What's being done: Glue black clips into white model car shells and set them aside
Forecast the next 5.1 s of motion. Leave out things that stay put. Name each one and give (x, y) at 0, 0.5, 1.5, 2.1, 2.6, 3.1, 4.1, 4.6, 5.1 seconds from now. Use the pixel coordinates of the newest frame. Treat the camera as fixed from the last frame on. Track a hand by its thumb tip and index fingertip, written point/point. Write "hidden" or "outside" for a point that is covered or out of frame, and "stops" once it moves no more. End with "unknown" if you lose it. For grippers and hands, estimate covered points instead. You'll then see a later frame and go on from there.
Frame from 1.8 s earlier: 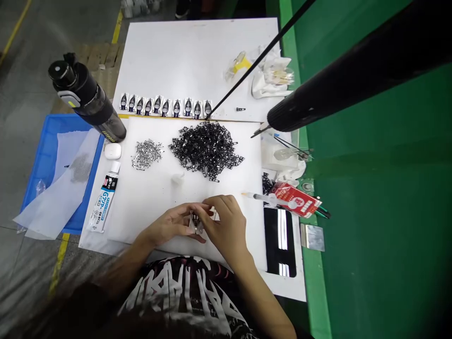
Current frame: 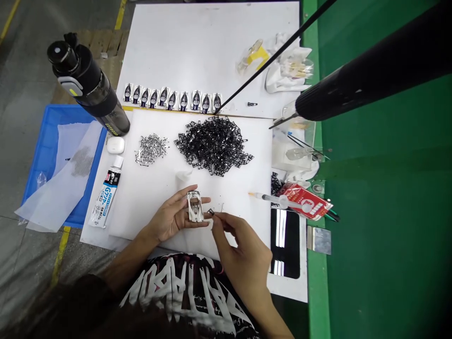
white model car shell: (195, 206) (196, 210) (202, 208) (212, 217) (217, 215) (209, 220) hidden hidden hidden
white model car shell: (217, 102) (217, 102) (217, 102) (217, 102) (217, 102) (217, 102) (217, 102) (215, 70) (210, 4)
small black clip: (210, 213) (198, 210) (202, 208) (212, 215) (217, 213) (209, 218) hidden hidden hidden
left hand: (191, 198)/(198, 187) (193, 201)/(198, 192) (198, 209)/(191, 199) (206, 222)/(204, 221) (210, 232)/(208, 218) (206, 223)/(197, 217) (151, 131)/(156, 141) (268, 25)/(259, 29) outside
right hand: (216, 219)/(214, 215) (205, 217)/(199, 208) (209, 218)/(209, 206) (213, 218)/(211, 212) (222, 216)/(221, 204) (210, 221)/(207, 210) unknown

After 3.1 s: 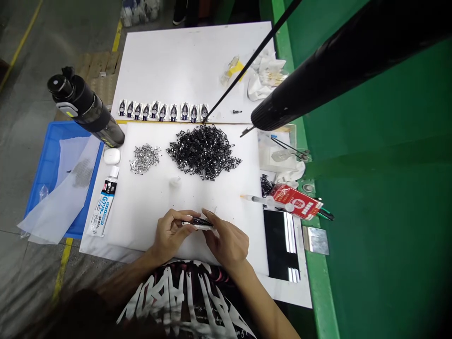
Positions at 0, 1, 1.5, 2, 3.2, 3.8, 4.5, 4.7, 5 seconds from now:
white model car shell: (204, 112) (204, 112) (196, 86) (180, 38) (188, 226) (188, 222) (187, 227) (188, 230) (188, 226)
small white squeeze bottle: (175, 184) (175, 184) (175, 184) (175, 184) (175, 184) (175, 184) (175, 184) (175, 184) (189, 190)
left hand: (195, 226)/(189, 221) (135, 144)/(142, 152) (235, 50)/(230, 52) (190, 26)/(182, 39) (179, 233)/(183, 236) (186, 225)/(185, 225) (185, 218)/(187, 217) (185, 217)/(185, 219) (188, 214)/(183, 216)

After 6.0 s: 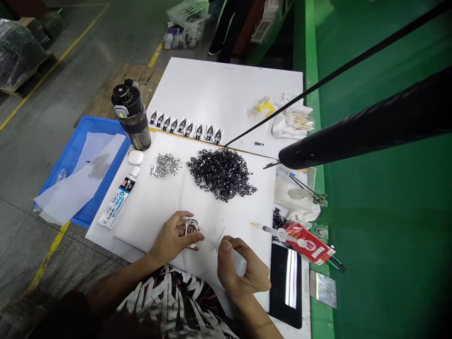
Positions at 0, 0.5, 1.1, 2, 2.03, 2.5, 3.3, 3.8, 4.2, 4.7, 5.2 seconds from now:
small white squeeze bottle: (236, 261) (233, 260) (235, 262) (250, 253) (246, 249) (211, 208) (207, 207) stops
thin metal rod: hidden hidden hidden hidden hidden hidden (304, 187) (261, 207) (218, 226) (211, 225) (216, 230)
left hand: (207, 235)/(193, 217) (205, 231)/(193, 218) (205, 231)/(194, 221) (207, 229)/(196, 223) (206, 229)/(196, 223) (202, 229)/(197, 227) (198, 232)/(197, 234) (198, 232)/(197, 235) (201, 231)/(199, 231) stops
right hand: (221, 238)/(223, 260) (219, 238)/(219, 258) (221, 238)/(222, 262) (232, 238)/(226, 250) unknown

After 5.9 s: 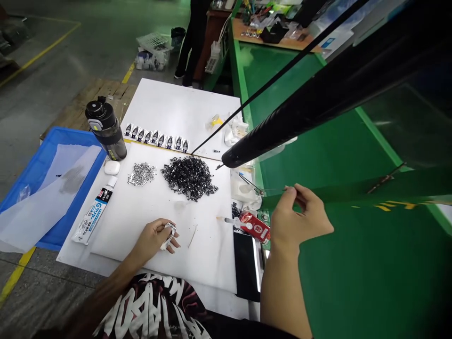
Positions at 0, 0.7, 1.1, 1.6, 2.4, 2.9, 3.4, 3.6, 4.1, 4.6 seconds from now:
white model car shell: (168, 236) (165, 228) (166, 228) (165, 227) (165, 227) (171, 232) (177, 229) stops
clear glue syringe: (234, 221) (234, 221) (234, 221) (234, 221) (234, 221) (235, 221) (237, 220) (236, 226) (217, 225) (211, 223)
left hand: (179, 228)/(175, 228) (165, 216)/(171, 215) (166, 216)/(171, 215) (166, 216)/(170, 214) (166, 218)/(171, 213) (168, 223)/(174, 214) (174, 222)/(180, 214) stops
right hand: (293, 188)/(293, 185) (273, 204)/(275, 203) (286, 234)/(279, 230) (264, 215)/(257, 214) (275, 194)/(269, 190) (233, 223)/(237, 215) (257, 212)/(248, 203) (278, 221)/(258, 201) (231, 207)/(209, 220) (221, 207)/(204, 222)

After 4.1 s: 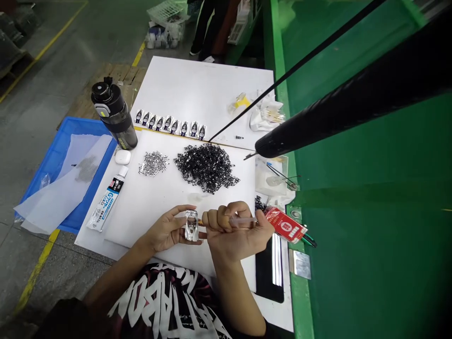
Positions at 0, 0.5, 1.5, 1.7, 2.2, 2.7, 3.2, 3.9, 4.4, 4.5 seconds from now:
clear glue syringe: (239, 222) (232, 220) (233, 227) (233, 230) (283, 247) (241, 229) (240, 229) (241, 228) (272, 239) (299, 233)
right hand: (260, 204)/(230, 217) (246, 203)/(223, 219) (250, 212)/(224, 228) (251, 218)/(222, 230) (301, 231)/(267, 224) (255, 213)/(231, 229) (252, 212)/(230, 230) (254, 212)/(233, 231) (298, 224)/(254, 231) (316, 221)/(278, 221)

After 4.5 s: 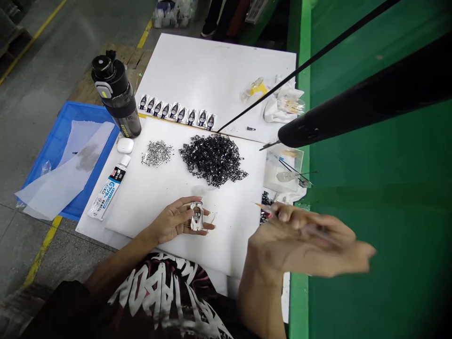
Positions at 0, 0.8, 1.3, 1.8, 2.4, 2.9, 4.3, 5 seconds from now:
white model car shell: (197, 217) (197, 218) (196, 217) (199, 217) (197, 213) (197, 217) (209, 223) (202, 221)
clear glue syringe: (314, 232) hidden hidden (270, 206) stops
small black clip: hidden hidden (227, 189) (203, 216) (197, 212) (197, 215) (209, 222) (202, 219)
left hand: (195, 212)/(201, 201) (195, 212)/(202, 202) (194, 211)/(201, 201) (196, 211)/(198, 200) (196, 210)/(196, 198) (194, 213)/(198, 200) (206, 227)/(206, 220) (201, 225)/(201, 211)
right hand: (339, 221)/(292, 218) (228, 187)/(219, 188) (228, 195)/(223, 196) (209, 229)/(202, 219) (201, 226)/(195, 214) (199, 232)/(195, 218) (212, 225)/(211, 215) (206, 230)/(211, 212)

